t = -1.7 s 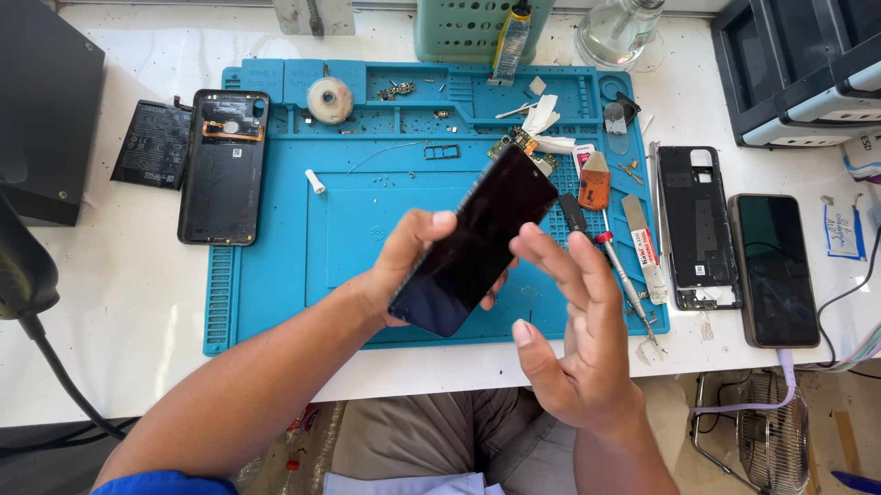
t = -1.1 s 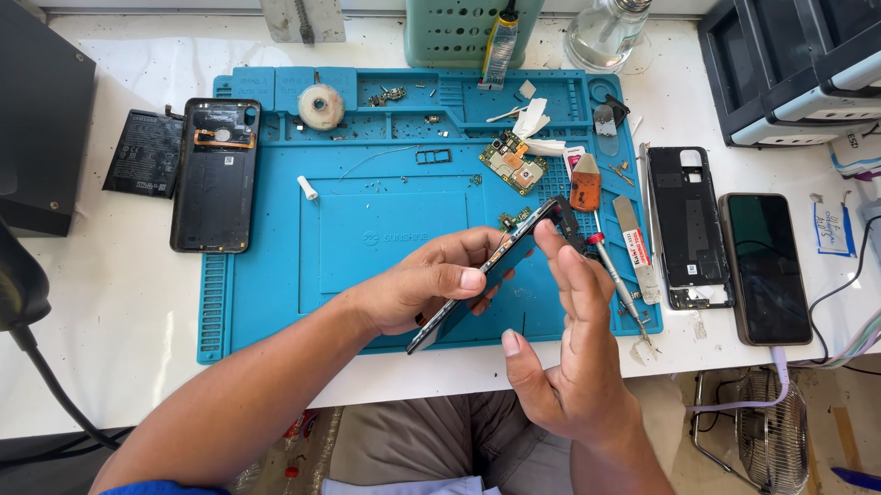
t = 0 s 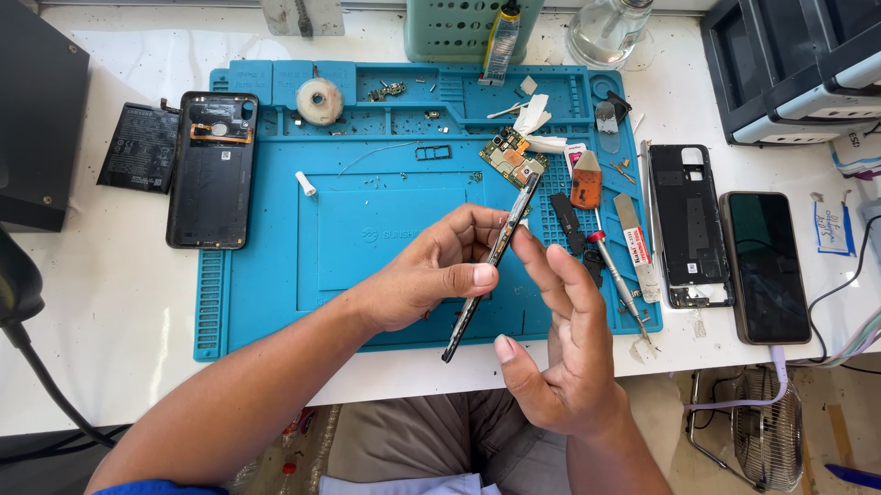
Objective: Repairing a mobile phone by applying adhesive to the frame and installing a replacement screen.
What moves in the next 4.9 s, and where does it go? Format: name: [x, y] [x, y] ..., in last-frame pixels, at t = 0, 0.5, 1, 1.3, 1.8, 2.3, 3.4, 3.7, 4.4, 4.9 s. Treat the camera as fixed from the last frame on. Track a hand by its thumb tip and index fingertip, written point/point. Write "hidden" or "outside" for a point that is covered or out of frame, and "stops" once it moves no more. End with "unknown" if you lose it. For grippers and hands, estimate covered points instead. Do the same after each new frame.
cracked phone screen and frame assembly: [491, 267] [503, 264] [515, 248] [525, 239] [521, 261] [518, 265] [523, 275] [522, 278] [511, 292] [519, 294]
left hand: [490, 273]/[516, 229] [502, 280]/[512, 219] [475, 240]/[486, 215] [489, 275]/[496, 216] [509, 290]/[499, 246] [516, 289]/[513, 248] [517, 304]/[509, 274] [518, 296]/[508, 281] [503, 268]/[489, 296] [513, 283]/[504, 295]
right hand: [504, 342]/[552, 254] [515, 317]/[527, 259] [518, 309]/[525, 266] [555, 284]/[552, 248] [520, 281]/[533, 251] [521, 282]/[533, 260] [538, 266]/[545, 285] [538, 267]/[550, 291] [527, 283]/[546, 305] [537, 279]/[556, 297]

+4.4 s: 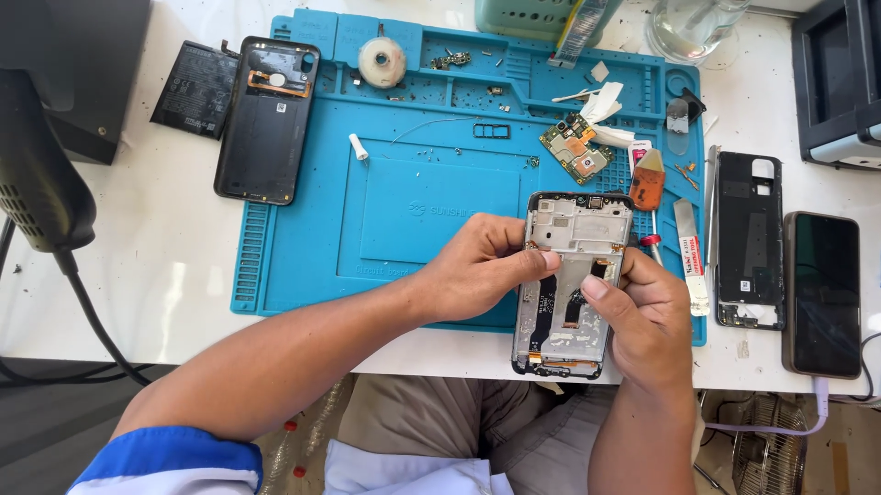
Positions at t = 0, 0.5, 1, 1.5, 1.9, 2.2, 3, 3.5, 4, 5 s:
cracked phone screen and frame assembly: [570, 285] [578, 288] [582, 274] [565, 274] [577, 287] [581, 291] [570, 264] [550, 232] [544, 219] [640, 203]
left hand: [570, 258]/[551, 285] [577, 275]/[564, 286] [574, 268]/[562, 286] [568, 256]/[544, 291] [570, 263]/[535, 297] [580, 268]/[548, 297] [563, 278]/[561, 274] [565, 230]/[558, 230] [555, 214]/[554, 213] [507, 172]/[565, 176]
right hand: [584, 277]/[601, 302] [598, 274]/[614, 296] [598, 267]/[609, 283] [590, 265]/[599, 282] [594, 268]/[606, 293] [598, 273]/[610, 297] [584, 285]/[578, 281] [589, 294]/[592, 233] [569, 287]/[574, 237] [674, 278]/[674, 230]

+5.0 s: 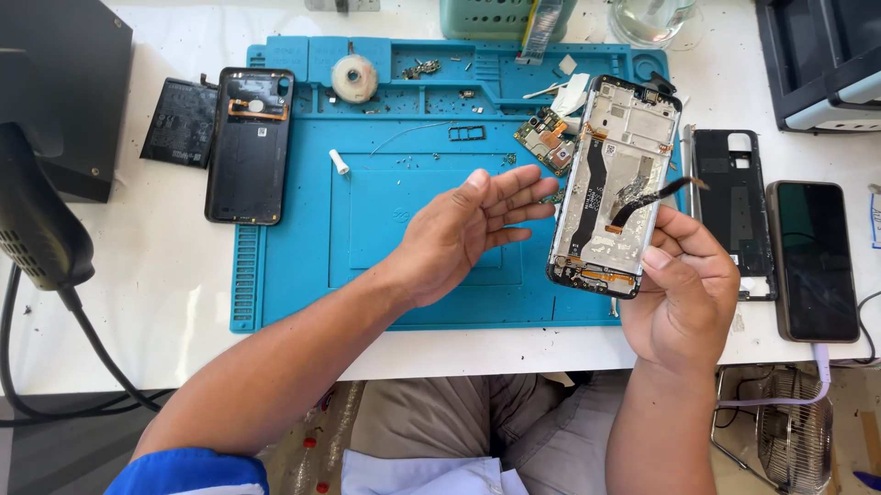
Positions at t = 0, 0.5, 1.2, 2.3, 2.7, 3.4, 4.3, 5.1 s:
cracked phone screen and frame assembly: [614, 187] [615, 189] [615, 196] [475, 207] [473, 211] [542, 205] [595, 216] [492, 177]
left hand: [477, 170]/[538, 169] [529, 239]/[546, 183] [509, 205]/[548, 179] [400, 132]/[522, 147] [396, 135]/[511, 156] [398, 141]/[516, 153] [495, 230]/[517, 167] [501, 194]/[494, 162]
right hand: [653, 257]/[651, 210] [656, 257]/[652, 209] [651, 263]/[644, 220] [631, 280]/[604, 295] [550, 323]/[555, 312] [554, 290]/[579, 264] [570, 325]/[611, 301] [602, 252]/[618, 202]

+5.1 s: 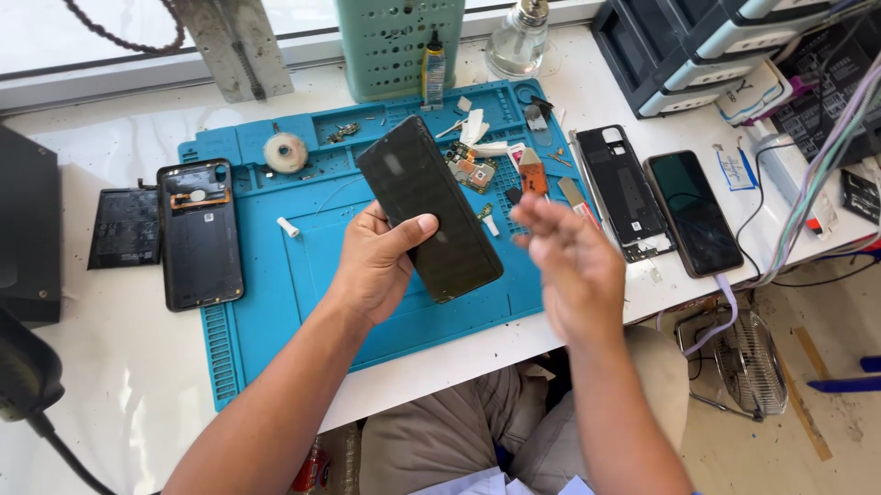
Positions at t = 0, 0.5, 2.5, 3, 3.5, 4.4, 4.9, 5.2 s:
cracked phone screen and frame assembly: [429, 209] [434, 213] [444, 218] [440, 217] [436, 214] [436, 210] [441, 223] [449, 226]
white tissue: [476, 133] [472, 143] hidden hidden outside [522, 97] [518, 172] [519, 187]
left hand: [441, 221]/[428, 197] [438, 224]/[430, 197] [432, 225]/[442, 194] [431, 226]/[434, 195] [436, 222]/[431, 198] [438, 218]/[433, 193] [451, 220]/[450, 208] [456, 222]/[458, 209]
right hand: [533, 246]/[534, 204] [492, 143]/[471, 134] unknown

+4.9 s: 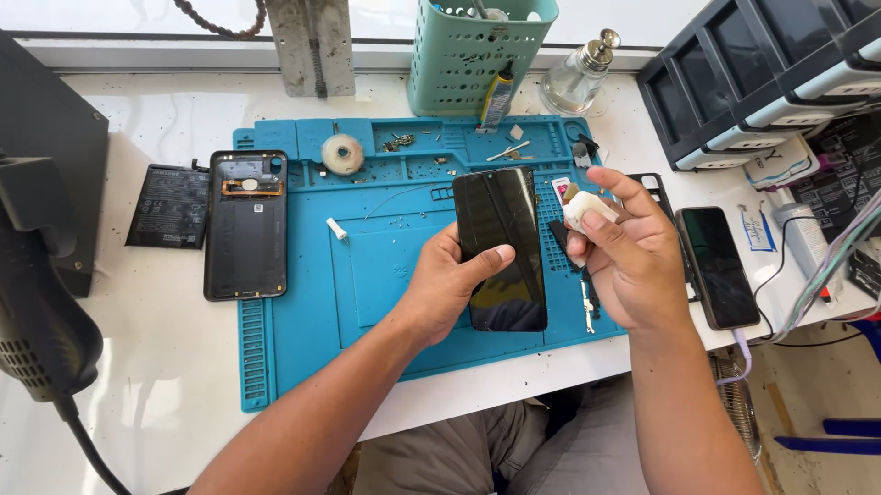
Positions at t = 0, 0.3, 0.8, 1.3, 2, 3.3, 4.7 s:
cracked phone screen and frame assembly: [500, 249] [505, 252] [503, 247] [503, 250] [507, 258] [485, 235] [509, 270]
white tissue: [588, 212] [586, 226] [582, 255] [575, 280] [563, 277] [559, 305] [601, 307]
left hand: [512, 248]/[509, 235] [515, 251]/[515, 237] [513, 248]/[515, 236] [513, 249]/[513, 238] [518, 263]/[520, 252] [499, 235]/[501, 220] [523, 271]/[524, 243]
right hand: [588, 212]/[589, 178] [587, 227]/[588, 202] [580, 259]/[578, 231] [571, 277]/[577, 255] [544, 268]/[557, 265] [541, 292]/[548, 289] [578, 298]/[590, 288]

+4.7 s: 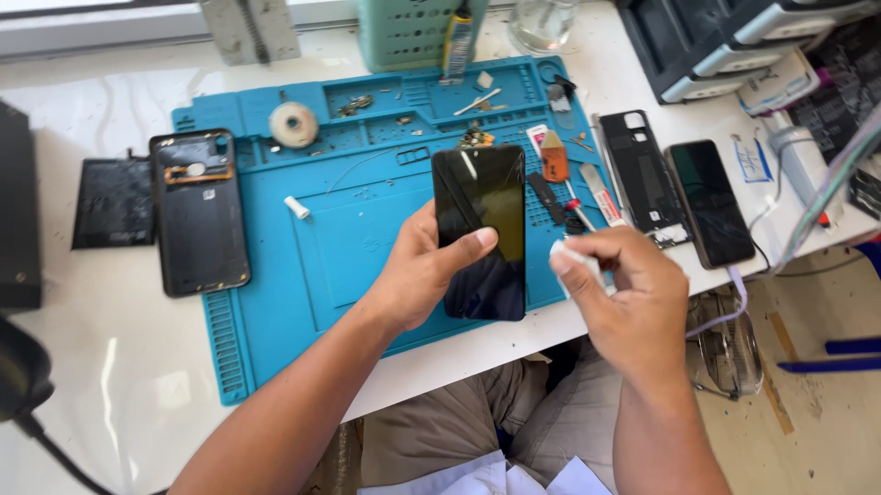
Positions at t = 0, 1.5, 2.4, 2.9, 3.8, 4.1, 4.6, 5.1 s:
cracked phone screen and frame assembly: [480, 232] [493, 196] [456, 212] [460, 237] [457, 230] [460, 236] [473, 237] [488, 268]
white tissue: [578, 263] [619, 223] [495, 303] [568, 299] [539, 298] [539, 296] [535, 258] [548, 236]
left hand: [495, 232]/[494, 202] [426, 185]/[440, 210] [423, 195]/[482, 169] [473, 230]/[508, 214] [467, 214]/[491, 213] [485, 218]/[484, 218] [489, 218]/[499, 218] [529, 255]/[519, 277]
right hand: [553, 255]/[566, 243] [617, 200]/[619, 192] [499, 284]/[502, 277] [581, 288]/[592, 281] [529, 291]/[533, 281] [520, 282]/[527, 276] [518, 242]/[524, 233] [531, 217]/[539, 209]

